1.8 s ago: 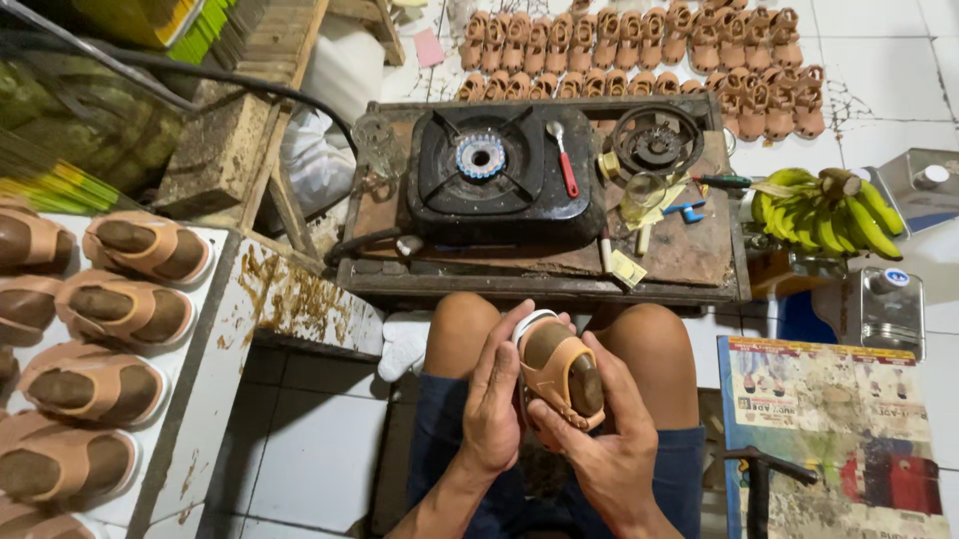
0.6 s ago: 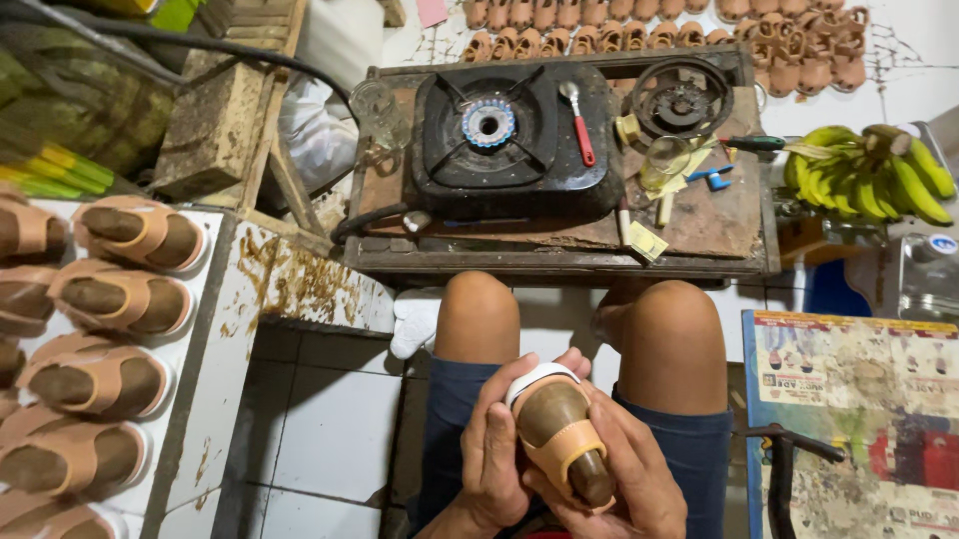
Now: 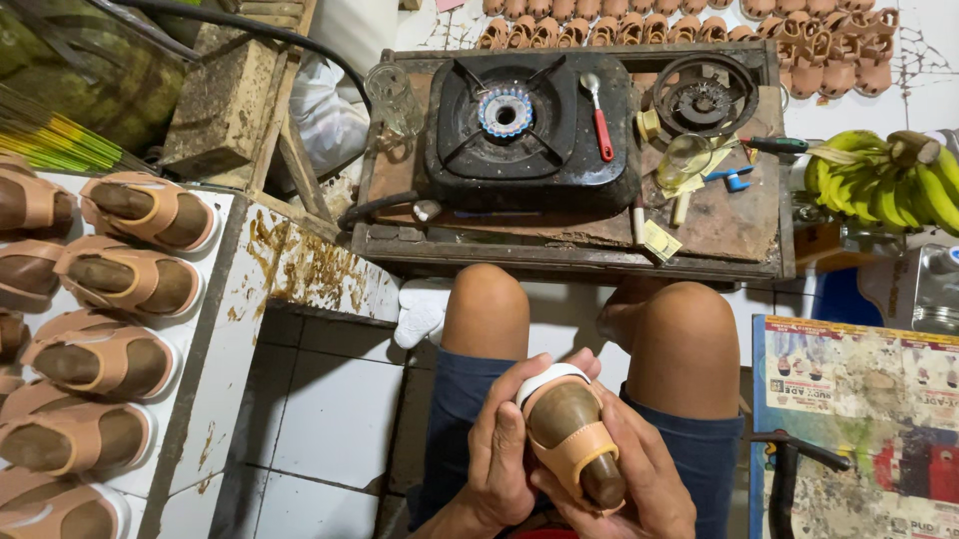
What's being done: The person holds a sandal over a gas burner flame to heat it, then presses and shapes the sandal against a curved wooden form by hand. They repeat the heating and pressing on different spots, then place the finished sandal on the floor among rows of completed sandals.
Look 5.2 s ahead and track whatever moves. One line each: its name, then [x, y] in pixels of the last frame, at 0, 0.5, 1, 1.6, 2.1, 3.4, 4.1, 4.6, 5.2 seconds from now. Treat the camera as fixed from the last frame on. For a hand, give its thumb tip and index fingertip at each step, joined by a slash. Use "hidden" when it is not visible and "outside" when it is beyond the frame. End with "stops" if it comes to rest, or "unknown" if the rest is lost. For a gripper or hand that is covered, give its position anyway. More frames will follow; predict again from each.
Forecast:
peach sandal with white sole on a shoe last: [571, 436] [574, 438] [576, 450] [598, 485] outside [598, 499] [611, 318] [616, 348] [589, 446]
left hand: [506, 408]/[548, 361] [504, 411]/[546, 367] [510, 439]/[542, 387] [561, 492]/[602, 422] [594, 522]/[635, 485] [582, 487]/[590, 430] [622, 348]/[620, 279] [637, 374]/[625, 326] [567, 433]/[588, 374]
right hand: [537, 475]/[607, 407] [543, 476]/[608, 400] [553, 491]/[603, 410] [634, 516]/[603, 483] outside/[677, 499] outside/[599, 466] [639, 346]/[662, 302] [634, 391]/[627, 377] [635, 448]/[633, 390]

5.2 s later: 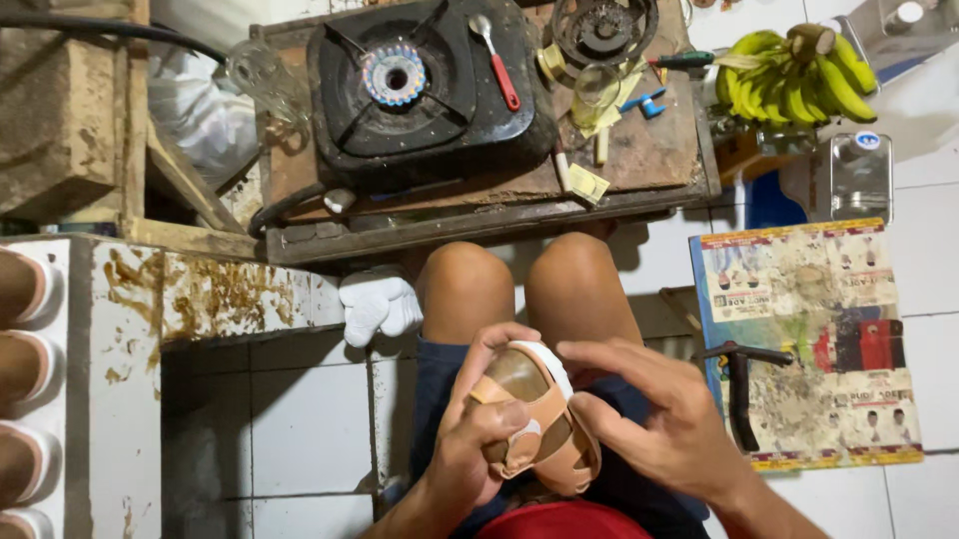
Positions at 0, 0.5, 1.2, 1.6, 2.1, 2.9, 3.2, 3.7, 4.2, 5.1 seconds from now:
peach sandal with white sole on a shoe last: [536, 415] [529, 420] [532, 409] [601, 426] [539, 392] [537, 386] [540, 384] [537, 384] [539, 376] [562, 407]
dark cobbler's hammer: [739, 374] [739, 374] [739, 374] [739, 374] [743, 375] [666, 356] [684, 388] [694, 437] [686, 449] [693, 356]
left hand: [509, 409]/[524, 340] [543, 444]/[537, 367] [558, 432]/[540, 353] [546, 373]/[574, 360] [502, 351]/[528, 313] [523, 362]/[544, 325] [518, 358]/[543, 320] [506, 348]/[533, 311] [483, 327]/[510, 300] [586, 442]/[569, 389]
right hand: [582, 405]/[570, 347] [579, 414]/[565, 366] [578, 440]/[577, 373] [646, 456]/[610, 345] [708, 359]/[740, 315] [604, 365]/[580, 349] [621, 398]/[594, 381] [640, 438]/[606, 419] [656, 444]/[613, 418] [655, 380]/[614, 377]

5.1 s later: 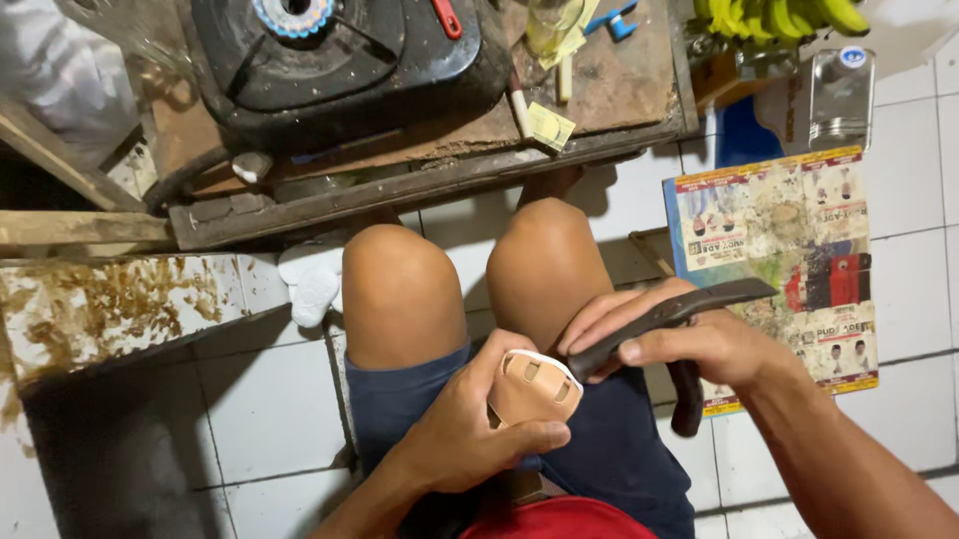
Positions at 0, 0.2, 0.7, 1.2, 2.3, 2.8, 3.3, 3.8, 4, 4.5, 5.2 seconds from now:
peach sandal with white sole on a shoe last: [533, 394] [544, 403] [518, 402] [517, 403] [513, 381] [508, 383] [512, 385] [511, 380] [514, 370] [530, 374] [554, 394]
dark cobbler's hammer: [674, 322] [683, 323] [668, 327] [674, 418] [670, 433] [664, 406] [667, 383] [668, 358] [681, 369] [683, 331] [677, 311]
left hand: [562, 432]/[540, 372] [569, 439]/[547, 379] [537, 390]/[530, 358] [510, 351]/[526, 343] [522, 357]/[519, 332] [508, 348]/[514, 322] [512, 354]/[519, 329] [533, 367]/[520, 334] [542, 381]/[522, 346] [558, 398]/[533, 363] [578, 431]/[575, 410]
right hand: [636, 357]/[590, 354] [626, 381]/[586, 375] [612, 362]/[573, 348] [610, 435]/[579, 406] [595, 436]/[567, 408] [602, 413]/[577, 382] [601, 383]/[577, 354] [603, 368]/[575, 340] [609, 373]/[582, 343] [635, 366]/[592, 344] [613, 372]/[584, 366]

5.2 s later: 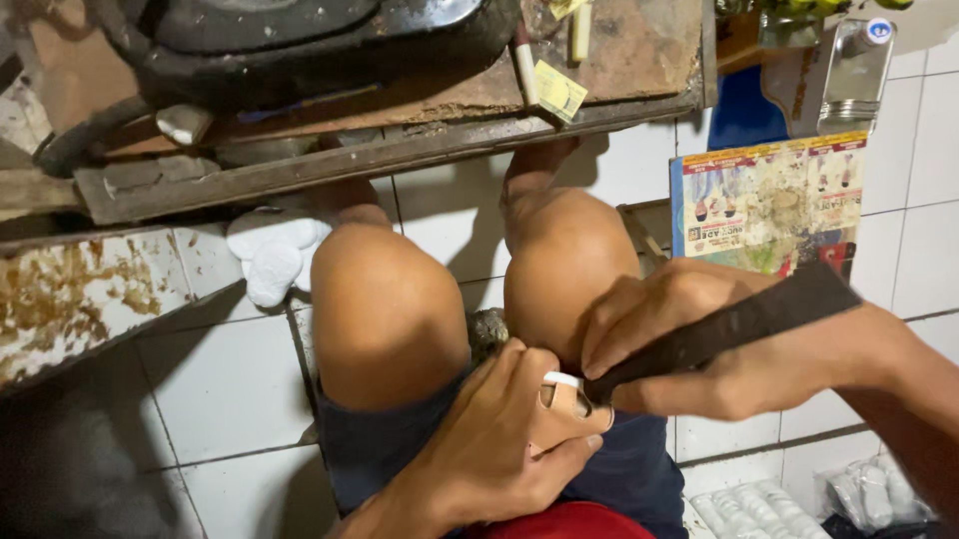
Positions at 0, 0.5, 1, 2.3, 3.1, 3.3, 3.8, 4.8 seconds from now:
peach sandal with white sole on a shoe last: [566, 412] [437, 343] [470, 314] [469, 332] [482, 345] [492, 352] [512, 398] [504, 383]
dark cobbler's hammer: [722, 335] [719, 383] [692, 425] [697, 423] [694, 408] [701, 401] [722, 392] [688, 388]
left hand: [592, 452]/[592, 432] [457, 403]/[344, 238] [490, 299]/[423, 240] [512, 341]/[391, 258] [528, 365]/[420, 265] [536, 378]/[440, 270] [510, 417]/[473, 276] [511, 389]/[507, 301]
right hand: [642, 399]/[604, 385] [698, 365]/[627, 333] [625, 383]/[598, 333] [618, 416]/[577, 379] [639, 408]/[587, 377] [634, 414]/[585, 384] [666, 415]/[611, 387] [601, 395]/[571, 366]

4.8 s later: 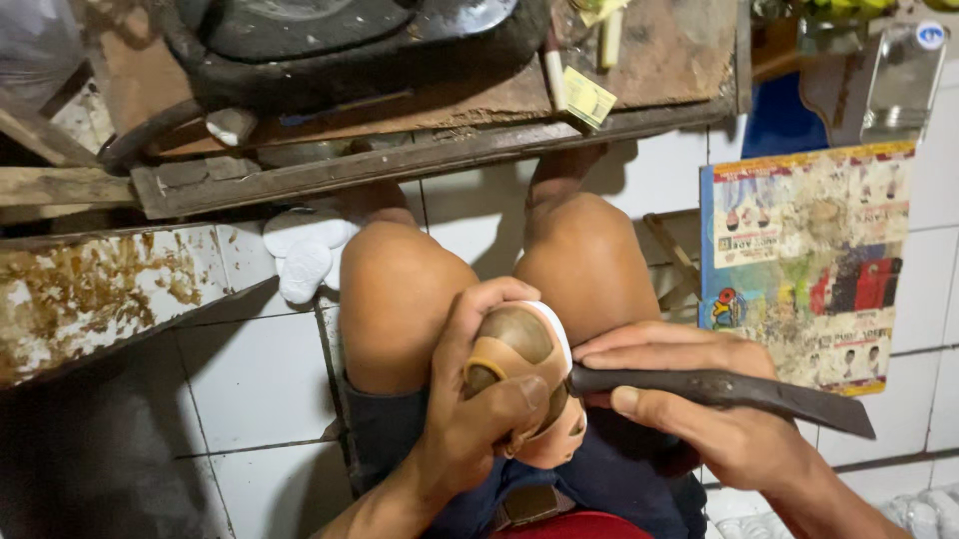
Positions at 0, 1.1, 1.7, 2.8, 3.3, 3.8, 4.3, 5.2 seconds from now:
peach sandal with white sole on a shoe last: [524, 382] [533, 402] [576, 411] [633, 441] [613, 466] [618, 489] [605, 490] [672, 308]
dark cobbler's hammer: [713, 394] [727, 377] [754, 332] stops
left hand: [532, 387]/[530, 301] [556, 413]/[557, 336] [645, 527]/[569, 311] [683, 521]/[657, 358] outside/[625, 377] outside/[626, 372] outside/[630, 429] [680, 339]/[686, 253]
right hand: [624, 399]/[593, 369] [645, 406]/[605, 379] [704, 305]/[706, 267] [626, 513]/[694, 350] outside/[635, 372] outside/[628, 400] outside/[607, 392] [674, 403]/[778, 332]

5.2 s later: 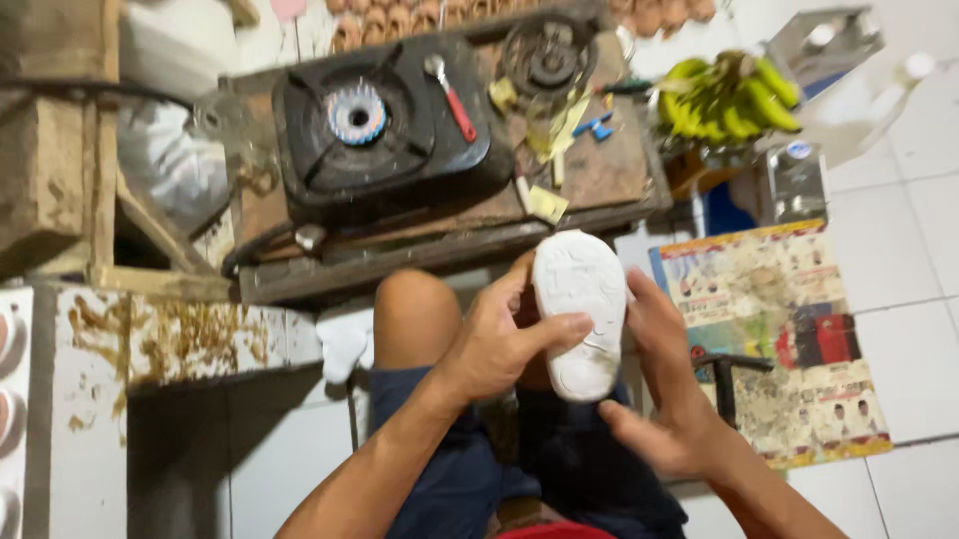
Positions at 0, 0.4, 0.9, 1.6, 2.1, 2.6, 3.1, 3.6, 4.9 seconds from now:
peach sandal with white sole on a shoe last: [580, 314] [580, 322] [597, 358] [500, 389] [513, 406] [542, 403] [557, 448] [552, 450] [544, 490]
left hand: [580, 327]/[589, 283] [574, 339]/[574, 299] [595, 391]/[595, 326] [489, 424]/[475, 341] [522, 448]/[459, 343] [562, 469]/[488, 344] [581, 464]/[524, 394] [565, 439]/[525, 411] [521, 502]/[505, 430]
right hand: [598, 387]/[623, 306] [586, 323]/[588, 269] [609, 374]/[596, 317] [586, 404]/[535, 362] [574, 436]/[547, 377] [584, 427]/[563, 377] outside/[568, 399] outside/[571, 399] outside/[576, 411]

